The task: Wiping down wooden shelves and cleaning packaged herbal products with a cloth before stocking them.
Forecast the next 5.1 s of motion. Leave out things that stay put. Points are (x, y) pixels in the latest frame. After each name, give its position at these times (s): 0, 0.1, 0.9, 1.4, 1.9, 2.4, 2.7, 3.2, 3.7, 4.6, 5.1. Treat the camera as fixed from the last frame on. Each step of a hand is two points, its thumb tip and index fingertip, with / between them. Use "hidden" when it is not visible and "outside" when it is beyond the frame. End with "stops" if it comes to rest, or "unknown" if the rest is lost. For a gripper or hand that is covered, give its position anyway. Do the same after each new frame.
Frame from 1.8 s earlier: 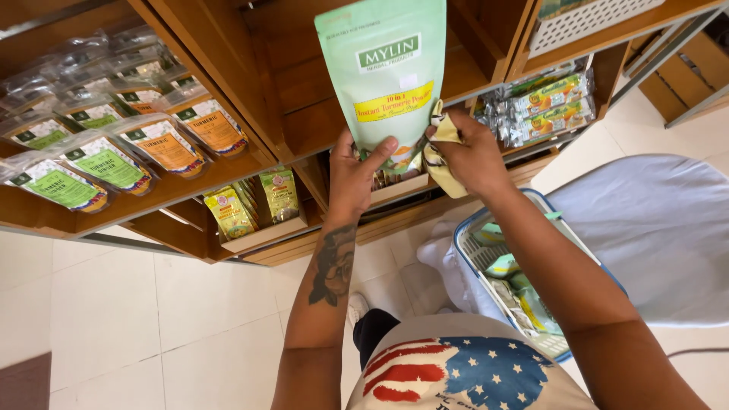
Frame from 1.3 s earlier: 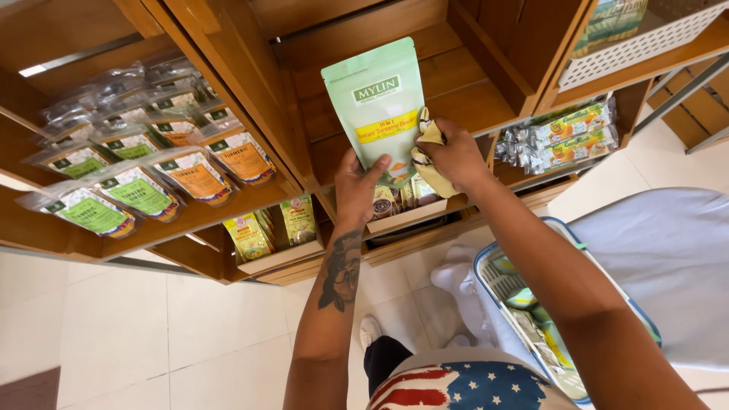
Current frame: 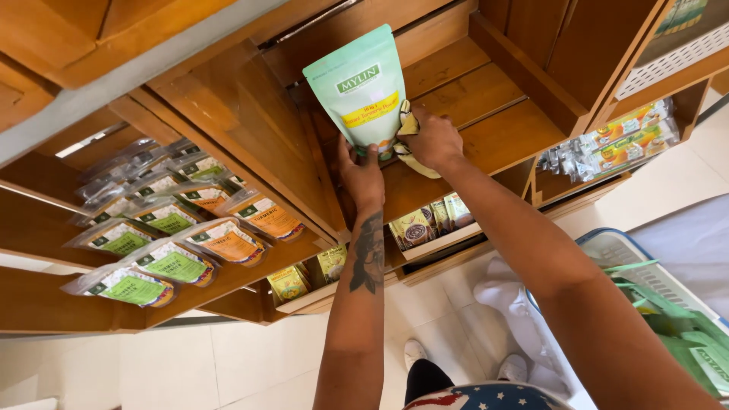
yellow striped cloth: (409, 141) (407, 138) (398, 135) (433, 157) (590, 292) (613, 367) (648, 359) (720, 334) outside (641, 296) (580, 308)
green Mylin turmeric pouch: (362, 97) (361, 94) (356, 85) (348, 105) stops
green Mylin turmeric pouch: hidden hidden hidden hidden (650, 297) (598, 312) (611, 315) (653, 313) (607, 264) (559, 227) (577, 225)
left hand: (376, 146)/(340, 133) (376, 148)/(342, 136) (379, 151)/(342, 134) (411, 184)/(381, 151) (572, 298)/(590, 270) (572, 326)/(569, 313) (581, 314)/(581, 311) (619, 288)/(628, 260) (582, 325)/(590, 288) (541, 274)/(544, 251) (483, 257)/(559, 259)
right hand: (401, 138)/(409, 114) (399, 135)/(407, 112) (387, 133)/(399, 117) (419, 155)/(428, 144) (574, 268)/(572, 267) (616, 355)/(611, 348) (650, 344)/(649, 334) (688, 321)/(698, 313) outside (616, 317)/(646, 268) (575, 339)/(556, 307)

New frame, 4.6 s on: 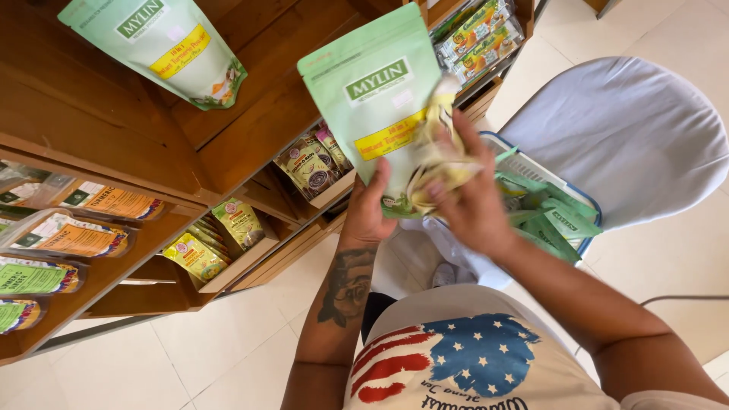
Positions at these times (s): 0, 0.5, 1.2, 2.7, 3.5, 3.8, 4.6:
yellow striped cloth: (440, 154) (403, 183) (396, 161) (388, 98) (332, 50) (320, 28) (311, 22)
green Mylin turmeric pouch: (379, 114) (400, 108) (430, 145) (312, 63) (271, 17) outside (255, 2)
left hand: (383, 166)/(386, 145) (335, 167)/(406, 149) (425, 213)/(424, 185) (332, 119)/(299, 97) (289, 86)/(267, 76) (274, 70)/(249, 46) (286, 77)/(253, 56)
right hand: (427, 180)/(436, 126) (407, 212)/(382, 188) (413, 174)/(381, 161) (379, 97)/(372, 79) (315, 57)/(323, 28) (307, 23)/(315, 1) (304, 25)/(303, 9)

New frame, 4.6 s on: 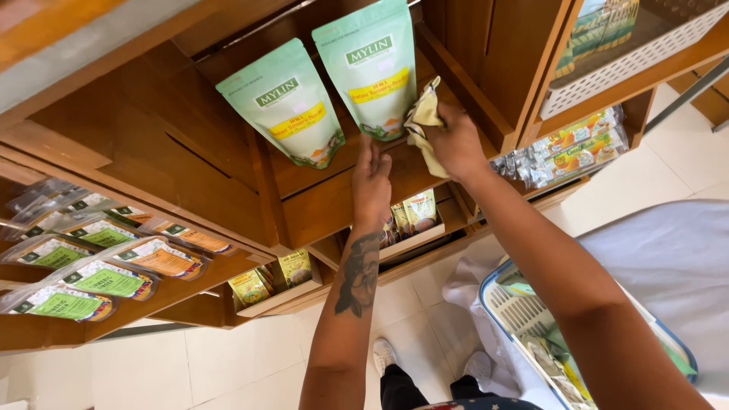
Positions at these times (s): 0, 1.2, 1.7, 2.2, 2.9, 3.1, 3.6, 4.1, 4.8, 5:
yellow striped cloth: (425, 123) (569, 307) (594, 316) (583, 289) (480, 304) (489, 300) (469, 203) (440, 172) (435, 147) (436, 145)
green Mylin turmeric pouch: hidden (549, 278) (568, 299) (521, 278) (469, 232) (447, 234) (402, 168) (393, 124) (392, 105) (392, 102)
left hand: (386, 160)/(360, 136) (520, 284)/(516, 261) (537, 289)/(540, 285) (490, 337)/(488, 294) (444, 275)/(453, 271) (427, 271)/(431, 257) (416, 217)/(391, 192) (403, 177)/(366, 157) (394, 167)/(374, 150) (394, 164)/(372, 146)
right hand: (419, 125)/(420, 110) (563, 322)/(575, 301) (586, 333)/(593, 307) (564, 276)/(575, 272) (482, 321)/(475, 296) (481, 307)/(490, 268) (456, 193)/(458, 176) (428, 176)/(436, 143) (436, 153)/(437, 118) (436, 150)/(438, 115)

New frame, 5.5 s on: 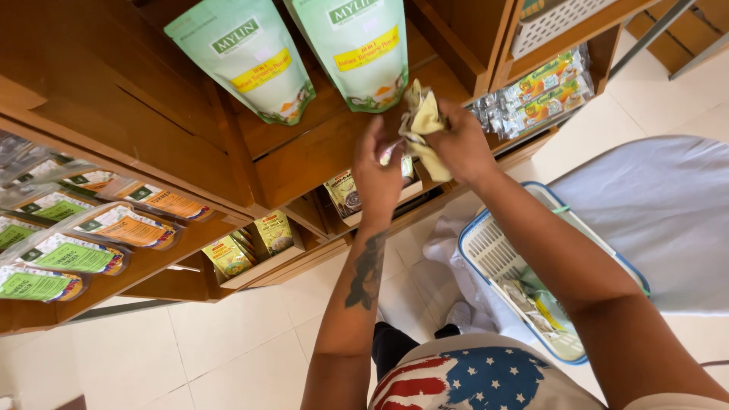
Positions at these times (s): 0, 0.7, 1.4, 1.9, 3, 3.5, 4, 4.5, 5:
yellow striped cloth: (421, 128) (510, 250) (541, 245) (538, 246) (493, 208) (460, 221) (479, 218) (448, 183) (350, 158)
green Mylin turmeric pouch: hidden (572, 231) (555, 240) (524, 249) (449, 195) (449, 186) (417, 200) (395, 172) (287, 123)
left hand: (401, 149)/(377, 120) (500, 262)/(509, 244) (515, 260)/(523, 239) (513, 267)/(514, 241) (448, 215)/(438, 198) (439, 224)/(425, 195) (382, 212)/(401, 205) (394, 237)/(365, 203) (321, 187)/(298, 171)
right hand: (420, 131)/(417, 113) (513, 258)/(515, 242) (549, 253)/(549, 245) (566, 252)/(550, 233) (492, 231)/(495, 196) (452, 242)/(447, 218) (466, 219)/(465, 198) (437, 163)/(439, 153) (340, 168)/(336, 132)

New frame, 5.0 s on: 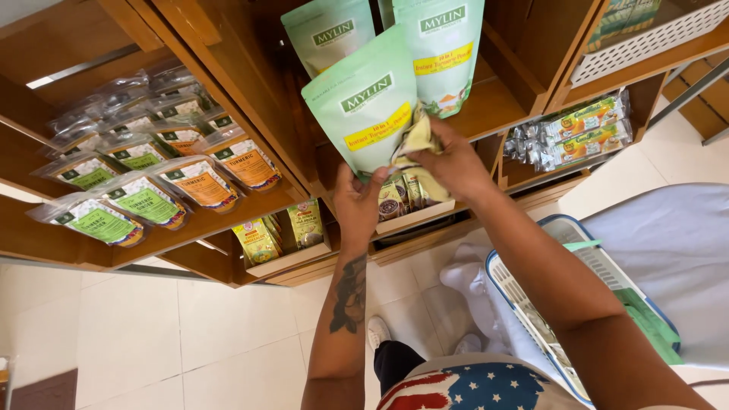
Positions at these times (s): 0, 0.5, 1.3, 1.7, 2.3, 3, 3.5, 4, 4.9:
yellow striped cloth: (418, 148) (406, 141) (397, 128) (401, 131) (506, 221) (621, 302) (646, 343) (629, 289) (631, 218)
green Mylin turmeric pouch: (368, 108) (367, 106) (359, 88) (357, 99) stops
green Mylin turmeric pouch: hidden hidden hidden hidden hidden (612, 307) (597, 313) (599, 277) (556, 209)
left hand: (387, 170)/(366, 154) (373, 156)/(341, 140) (364, 140)/(335, 127) (372, 149)/(331, 129) (499, 228)/(510, 195) (581, 309)/(598, 288) (561, 304)/(570, 288) (570, 295)/(573, 253) (555, 276)/(550, 245)
right hand: (407, 155)/(411, 123) (392, 149)/(401, 118) (388, 129)/(401, 110) (397, 138)/(408, 104) (507, 230)/(505, 204) (619, 315)/(610, 302) (611, 312)/(606, 312) (640, 291)/(635, 285) (647, 234)/(649, 212)

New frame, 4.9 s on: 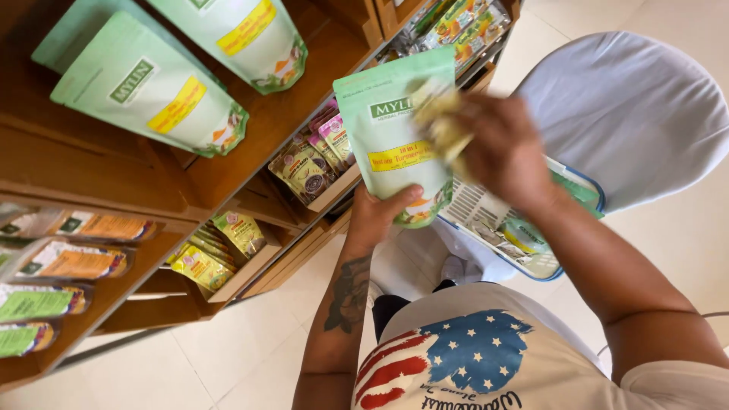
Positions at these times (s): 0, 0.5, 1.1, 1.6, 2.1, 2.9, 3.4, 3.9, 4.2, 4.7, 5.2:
yellow striped cloth: (442, 125) (424, 214) (351, 96) (328, 89) (322, 85) (342, 116) (442, 184) (508, 206) (510, 213) (527, 209) (518, 156)
green Mylin turmeric pouch: (399, 137) (325, 131) (274, 59) (264, 48) (256, 30) (256, 40) stops
green Mylin turmeric pouch: hidden hidden hidden hidden hidden hidden (563, 225) (563, 225) (547, 211) (514, 211) (467, 190)
left hand: (423, 203)/(412, 174) (365, 180)/(347, 160) (297, 100)/(267, 92) (292, 100)/(243, 83) (290, 92)/(253, 81) (307, 121)/(270, 101) (433, 176)/(436, 155) (490, 215)/(496, 198) (491, 215)/(496, 202) (482, 219)/(481, 186) (462, 210)/(462, 177)
right hand: (463, 135)/(452, 113) (430, 209)/(404, 188) (326, 52)/(328, 45) (298, 57)/(304, 51) (297, 66)/(304, 39) (324, 103)/(329, 90) (430, 157)/(428, 166) (508, 200)/(505, 184) (536, 231)/(536, 216) (543, 209)/(535, 209) (543, 152)/(507, 136)

